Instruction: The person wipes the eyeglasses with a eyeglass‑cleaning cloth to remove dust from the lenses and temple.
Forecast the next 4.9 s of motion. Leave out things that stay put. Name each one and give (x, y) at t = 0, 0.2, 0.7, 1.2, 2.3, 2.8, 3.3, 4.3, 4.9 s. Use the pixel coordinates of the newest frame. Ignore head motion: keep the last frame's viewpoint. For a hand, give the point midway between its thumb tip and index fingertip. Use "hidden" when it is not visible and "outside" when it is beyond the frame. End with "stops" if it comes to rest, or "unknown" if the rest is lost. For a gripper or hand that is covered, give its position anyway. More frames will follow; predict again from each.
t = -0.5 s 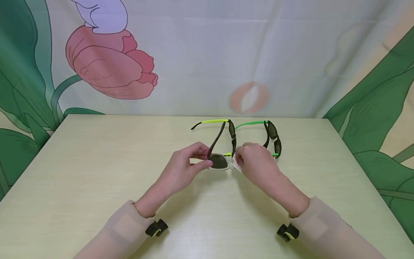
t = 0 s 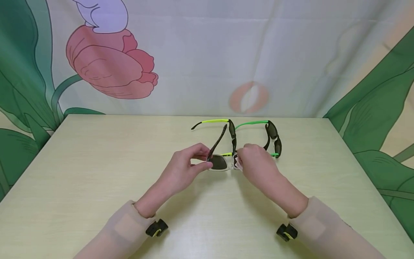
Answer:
clear-framed sunglasses with dark temples: (232, 162) (230, 162) (225, 156) (221, 153) (226, 157) (225, 158) (222, 159) (220, 152) (214, 151)
pale pink cleaning cloth: (239, 165) (239, 165) (240, 161) (251, 152) (247, 147) (248, 150) (246, 155) (247, 150) (241, 150)
left hand: (207, 158) (206, 158) (200, 155) (196, 152) (200, 157) (199, 156) (197, 150) (201, 152) (204, 150)
right hand: (237, 159) (235, 159) (234, 155) (243, 143) (243, 137) (242, 138) (241, 141) (242, 137) (238, 138)

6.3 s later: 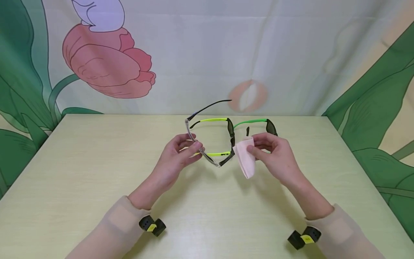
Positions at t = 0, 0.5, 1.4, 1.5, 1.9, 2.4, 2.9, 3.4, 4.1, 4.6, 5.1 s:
clear-framed sunglasses with dark temples: (203, 144) (203, 146) (207, 152) (207, 153) (206, 153) (206, 153) (202, 152) (201, 151) (202, 148) (207, 149) (207, 151)
pale pink cleaning cloth: (246, 158) (246, 163) (228, 183) (227, 186) (223, 184) (222, 184) (231, 180) (239, 177) (229, 176) (221, 175) (220, 179)
right hand: (239, 143) (233, 150) (220, 174) (219, 177) (217, 175) (215, 175) (224, 171) (230, 169) (220, 168) (214, 170) (213, 173)

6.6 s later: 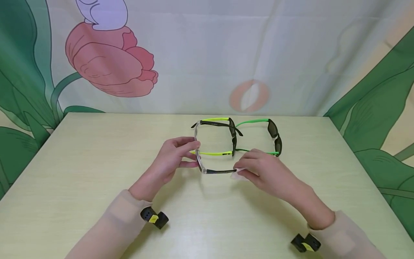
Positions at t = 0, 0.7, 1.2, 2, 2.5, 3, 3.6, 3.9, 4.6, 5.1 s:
clear-framed sunglasses with dark temples: (202, 147) (211, 151) (210, 155) (213, 160) (213, 160) (219, 166) (223, 172) (221, 169) (216, 161) (217, 163)
pale pink cleaning cloth: (237, 175) (225, 177) (234, 170) (253, 145) (254, 152) (250, 154) (244, 153) (247, 154) (257, 157) (257, 158)
left hand: (195, 140) (204, 143) (203, 146) (205, 150) (206, 149) (213, 153) (218, 158) (216, 155) (209, 150) (210, 151)
right hand: (230, 167) (217, 172) (224, 161) (241, 137) (241, 141) (237, 143) (231, 144) (235, 144) (244, 145) (243, 145)

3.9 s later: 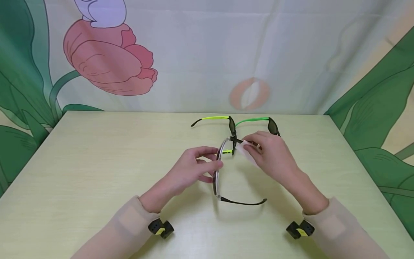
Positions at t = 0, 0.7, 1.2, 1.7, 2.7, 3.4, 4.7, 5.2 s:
clear-framed sunglasses with dark temples: (221, 168) (215, 160) (216, 162) (223, 169) (222, 167) (203, 150) (169, 139) (164, 141)
pale pink cleaning cloth: (246, 153) (257, 156) (257, 157) (251, 157) (251, 154) (263, 158) (269, 161) (269, 158)
left hand: (216, 154) (209, 149) (210, 150) (218, 155) (216, 153) (196, 140) (165, 135) (162, 136)
right hand: (235, 143) (244, 143) (243, 144) (238, 145) (238, 144) (249, 146) (257, 148) (257, 145)

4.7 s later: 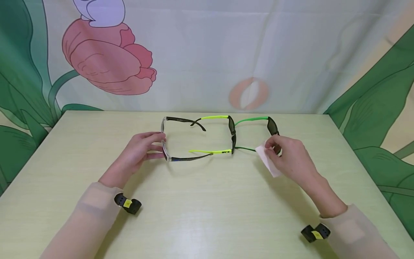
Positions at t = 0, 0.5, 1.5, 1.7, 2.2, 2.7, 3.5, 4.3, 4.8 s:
left hand: (165, 135) (162, 135) (163, 131) (165, 130) (166, 129) (169, 124) (202, 143) (216, 148) (222, 150)

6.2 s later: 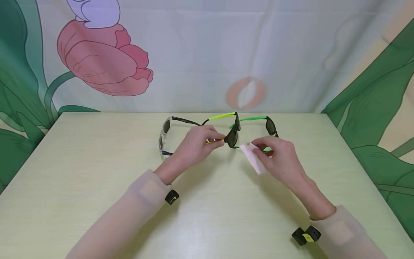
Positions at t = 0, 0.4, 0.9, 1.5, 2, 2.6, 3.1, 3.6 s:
black sunglasses with yellow temples: (235, 129) (243, 132) (243, 134) (243, 139) (242, 138) (239, 135) (243, 136) (242, 138)
pale pink cleaning cloth: (253, 158) (247, 155) (242, 160) (249, 155) (246, 161) (241, 163) (247, 155) (244, 162)
left hand: (219, 140) (221, 144) (222, 149) (223, 154) (221, 155) (221, 155) (221, 158) (221, 158)
right hand: (243, 146) (237, 144) (232, 148) (237, 143) (233, 149) (230, 151) (235, 144) (232, 151)

